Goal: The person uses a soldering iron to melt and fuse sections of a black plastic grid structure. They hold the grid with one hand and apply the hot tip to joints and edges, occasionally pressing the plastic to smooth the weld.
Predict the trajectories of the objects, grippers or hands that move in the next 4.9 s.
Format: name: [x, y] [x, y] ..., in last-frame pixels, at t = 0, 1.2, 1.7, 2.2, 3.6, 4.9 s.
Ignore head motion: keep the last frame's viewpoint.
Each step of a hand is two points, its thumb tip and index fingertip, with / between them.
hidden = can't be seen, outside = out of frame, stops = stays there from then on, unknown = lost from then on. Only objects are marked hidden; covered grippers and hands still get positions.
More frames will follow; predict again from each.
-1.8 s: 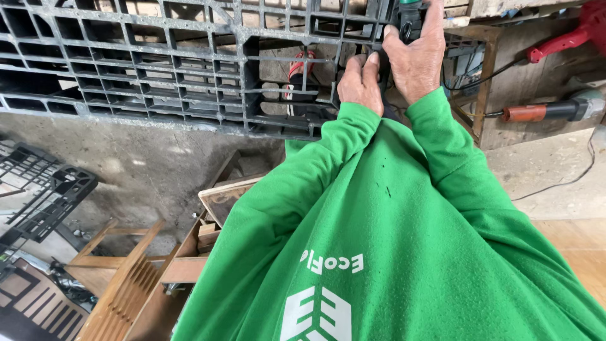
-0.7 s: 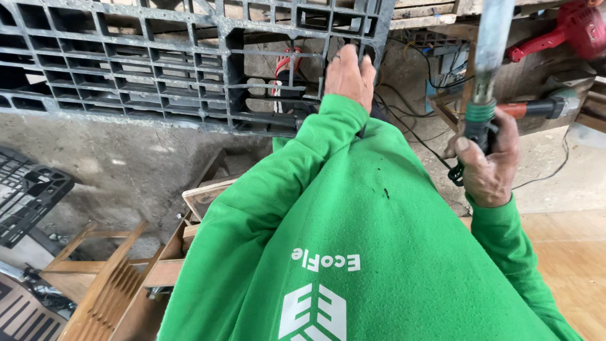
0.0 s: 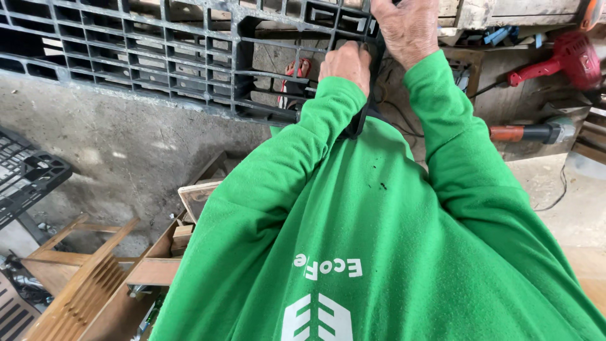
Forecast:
green-handled soldering iron: hidden outside [423, 124] [411, 128] [443, 106] [452, 104]
left hand: [366, 50]/[356, 57] [367, 58]/[365, 61] [357, 78]/[356, 57] [354, 72]/[355, 50] [371, 82]/[362, 54] [379, 85]/[360, 64]
right hand: outside/[391, 8] [399, 11]/outside [423, 164]/[444, 130] [418, 162]/[430, 127] [458, 137]/[461, 100] [475, 141]/[473, 98]

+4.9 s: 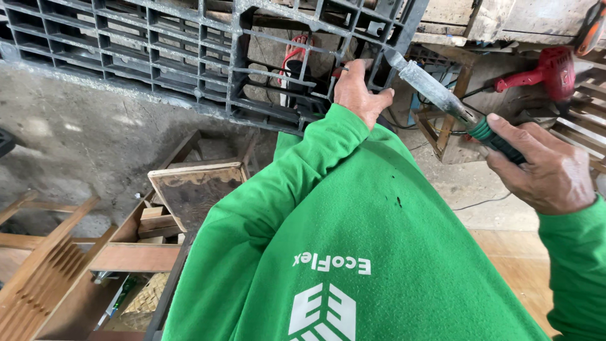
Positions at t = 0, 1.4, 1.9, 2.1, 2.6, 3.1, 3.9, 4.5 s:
green-handled soldering iron: [470, 118] [462, 121] [441, 102] [446, 106] [463, 111] [490, 145] [479, 129] [468, 119]
left hand: [392, 91]/[373, 66] [378, 86]/[376, 64] [376, 82]/[374, 62] stops
right hand: [488, 155]/[493, 116] [474, 151]/[471, 173] [447, 121]/[452, 159] [448, 132]/[454, 176] [471, 120]/[472, 149] [500, 161]/[488, 185] [467, 182]/[481, 218] [468, 150]/[473, 189]

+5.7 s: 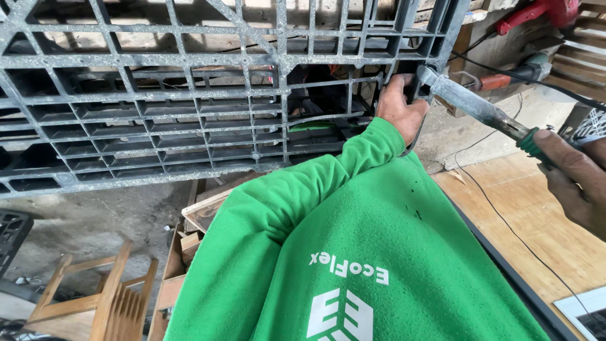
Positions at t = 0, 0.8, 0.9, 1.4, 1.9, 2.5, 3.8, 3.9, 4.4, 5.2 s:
green-handled soldering iron: [516, 131] [516, 127] [516, 127] [526, 124] [523, 124] [534, 115] [502, 135] [500, 135] [494, 136] [490, 140]
left hand: [424, 102]/[412, 81] [425, 103]/[412, 79] [426, 104]/[412, 80] [428, 105]/[415, 81] [427, 105]/[415, 83] [426, 104]/[415, 81] [422, 109]/[402, 87] stops
right hand: [552, 164]/[540, 135] [551, 157]/[547, 124] [554, 158]/[545, 125] [566, 149]/[562, 113] [569, 152]/[561, 119] [574, 143]/[571, 109] [532, 155]/[499, 164] [533, 157]/[495, 155] [531, 155]/[500, 165] [518, 161]/[501, 178]

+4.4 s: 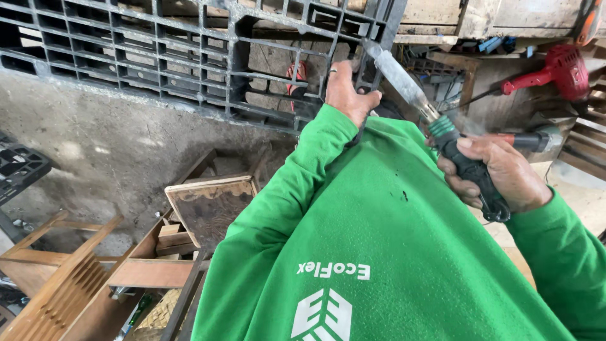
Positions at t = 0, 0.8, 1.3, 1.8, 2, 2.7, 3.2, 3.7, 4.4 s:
green-handled soldering iron: [433, 117] [427, 120] [428, 122] [439, 124] [431, 120] [417, 95] [456, 109] [441, 105] [471, 88]
left hand: [377, 94]/[359, 69] [375, 92]/[360, 66] [371, 91]/[354, 63] [366, 90]/[356, 63] [367, 92]/[357, 64] [365, 91]/[358, 68] [369, 90]/[360, 65] [375, 89]/[357, 67] [383, 80]/[366, 45]
right hand: [467, 141]/[439, 154] [452, 146]/[438, 169] [451, 160]/[439, 163] [461, 181]/[470, 129] [458, 165]/[451, 122] [468, 140]/[438, 96] [472, 158]/[477, 113] [477, 127]/[456, 141] [503, 114]/[473, 115]

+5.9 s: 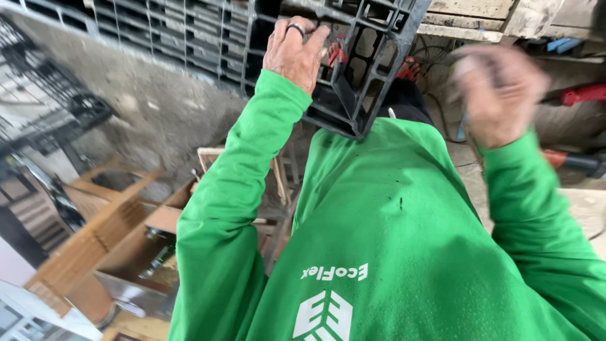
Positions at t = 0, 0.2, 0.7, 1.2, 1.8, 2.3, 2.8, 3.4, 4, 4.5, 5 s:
left hand: [321, 51]/[325, 28] [315, 53]/[320, 27] [330, 44]/[325, 43] [323, 42]/[320, 37] [312, 57]/[320, 30] [319, 46]/[325, 26] [316, 46]/[324, 31] [313, 45]/[321, 31] [314, 47]/[322, 29] [306, 37]/[315, 25] [298, 35]/[305, 22]
right hand: [473, 73]/[464, 66] [358, 89]/[354, 79] [336, 61]/[341, 51] [333, 55]/[336, 49] [329, 73]/[340, 48] [327, 76]/[334, 47] [323, 75]/[340, 62] [318, 68]/[332, 66] [318, 66]/[335, 55] [359, 62]/[377, 39] [534, 39]/[576, 29]

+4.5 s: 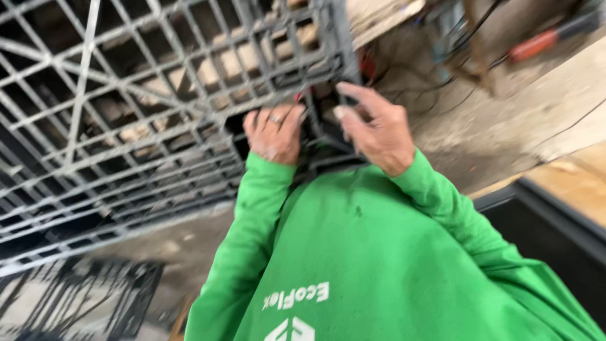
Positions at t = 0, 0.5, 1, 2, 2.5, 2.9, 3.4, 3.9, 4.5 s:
green-handled soldering iron: hidden hidden [478, 64] [387, 158] [386, 156] [383, 155] stops
left hand: [299, 116]/[300, 104] [291, 118]/[292, 107] [296, 110]/[297, 97] [296, 107]/[294, 93] stops
right hand: [349, 103]/[349, 81] outside [516, 134]/[510, 100] [428, 181]/[407, 170] [427, 172]/[402, 165] [425, 169]/[398, 166] stops

